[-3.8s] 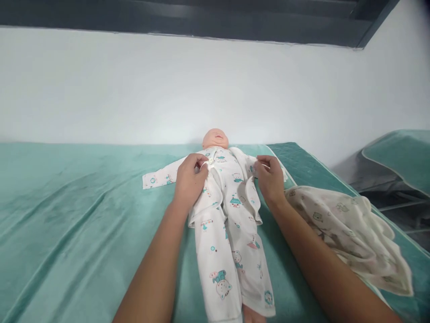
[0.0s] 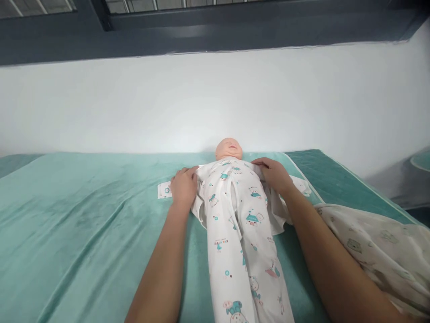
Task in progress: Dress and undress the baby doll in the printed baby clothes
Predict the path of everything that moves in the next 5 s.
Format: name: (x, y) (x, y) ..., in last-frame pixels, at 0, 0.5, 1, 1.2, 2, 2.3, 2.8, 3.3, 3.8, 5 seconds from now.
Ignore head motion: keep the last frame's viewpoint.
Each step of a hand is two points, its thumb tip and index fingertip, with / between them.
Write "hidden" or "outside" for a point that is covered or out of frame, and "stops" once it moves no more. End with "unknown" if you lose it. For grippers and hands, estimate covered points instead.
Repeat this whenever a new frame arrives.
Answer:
baby doll: (233, 187) (231, 187) (231, 189) (233, 190) (246, 193) (242, 194) (239, 191) (239, 192) (230, 188) (216, 190)
white baby shirt with teal print: (232, 179) (202, 194) (201, 199) (203, 204) (208, 211) (207, 212) (205, 211) (284, 195) (280, 198) (272, 201)
left hand: (193, 174)/(199, 169) (196, 172)/(195, 172) (194, 175)/(197, 176) (192, 174)/(195, 168) (189, 181)/(191, 168) (194, 181)/(199, 177) (190, 180)/(193, 174) (269, 177)/(269, 173) (267, 175)/(265, 172) (248, 168)/(253, 158)
right hand: (262, 168)/(252, 164) (205, 178)/(205, 182) (204, 181)/(204, 180) (203, 181)/(202, 175) (211, 176)/(212, 173) (208, 176)/(206, 171) (272, 179)/(262, 169) (275, 175)/(268, 168) (279, 175)/(270, 168) (291, 178)/(288, 171)

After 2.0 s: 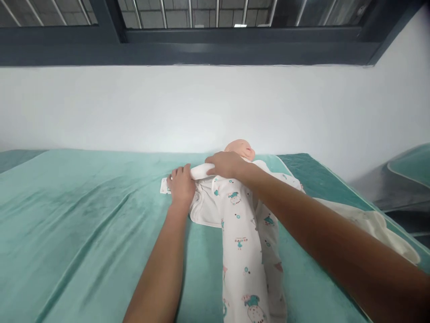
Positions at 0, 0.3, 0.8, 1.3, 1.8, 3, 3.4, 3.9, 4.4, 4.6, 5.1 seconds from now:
baby doll: (239, 188) (235, 190) (233, 187) (233, 188) (226, 185) (213, 186) (216, 186) stops
white baby shirt with teal print: (205, 202) (204, 204) (201, 202) (270, 189) (267, 193) (261, 196) (265, 198) (263, 197) (267, 197) stops
left hand: (188, 177)/(190, 165) (193, 178)/(197, 174) (189, 176)/(192, 172) (258, 174)/(258, 170) (258, 174)/(256, 171) (241, 166)/(246, 158) (259, 171)/(261, 167) (259, 166)/(262, 164) (258, 168)/(258, 166) (259, 168)/(259, 166) (260, 175)/(259, 168)
right hand: (208, 172)/(209, 170) (206, 172)/(204, 168) (261, 176)/(254, 168) (265, 173)/(259, 168) (268, 174)/(261, 168) (278, 177)/(276, 170) (278, 173)/(279, 168) (277, 171)/(278, 171) (272, 176)/(276, 172) (273, 177)/(274, 171) (275, 182)/(274, 166)

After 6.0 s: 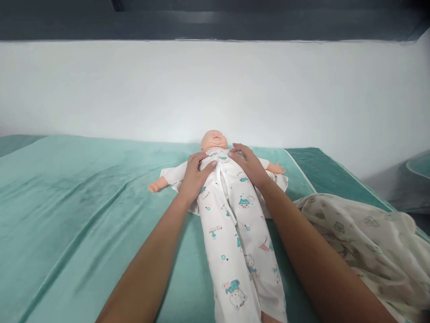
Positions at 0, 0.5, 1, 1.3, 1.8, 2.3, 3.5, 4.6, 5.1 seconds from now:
white baby pants with teal print: (236, 235) (236, 235) (236, 235) (236, 235) (236, 235) (234, 231) (236, 241) (236, 258) outside
left hand: (214, 162)/(211, 158) (214, 164)/(210, 167) (209, 172)/(203, 177) (204, 189)/(198, 202) (213, 202)/(203, 185) (217, 187)/(203, 178) (247, 295)/(226, 241) (232, 305)/(217, 233) outside
right hand: (229, 155)/(230, 155) (235, 154)/(241, 169) (252, 177)/(251, 189) (248, 185)/(253, 193) (243, 203)/(241, 200) (243, 191)/(241, 197) (247, 218)/(250, 217) (246, 312)/(251, 264) outside

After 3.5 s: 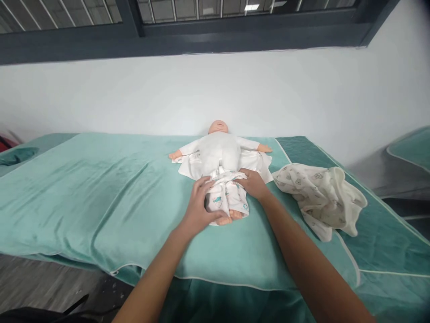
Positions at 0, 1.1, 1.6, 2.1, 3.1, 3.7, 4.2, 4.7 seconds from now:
white baby pants with teal print: (226, 193) (225, 200) (229, 221) (223, 245) (218, 237) (202, 182) (185, 206) (194, 209)
left hand: (228, 213)/(216, 185) (221, 226)/(211, 183) (210, 229)/(210, 218) (188, 251)/(178, 227) (171, 160)/(135, 168) (200, 216)/(197, 190) (183, 185)/(178, 181) (215, 169)/(213, 168)
right hand: (234, 180)/(237, 180) (228, 222)/(233, 202) (243, 233)/(248, 231) (232, 215)/(279, 218) (286, 118)/(313, 157) (221, 115)/(221, 110) (197, 223)/(206, 230) (222, 150)/(233, 136)

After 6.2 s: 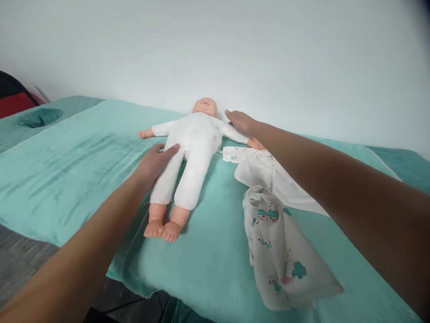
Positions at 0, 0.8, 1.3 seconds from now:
baby doll: (193, 144) (245, 164) (245, 164)
white baby shirt with teal print: (272, 175) (400, 215) hidden
white baby pants with teal print: (282, 247) (331, 266) hidden
left hand: (180, 146)/(176, 149) (337, 243)/(335, 234) unknown
right hand: (224, 111)/(227, 123) (367, 192)/(335, 184) unknown

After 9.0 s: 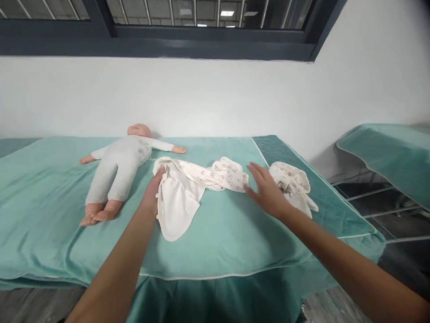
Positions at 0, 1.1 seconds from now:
right hand: (246, 186)/(245, 168) (294, 138)/(274, 133)

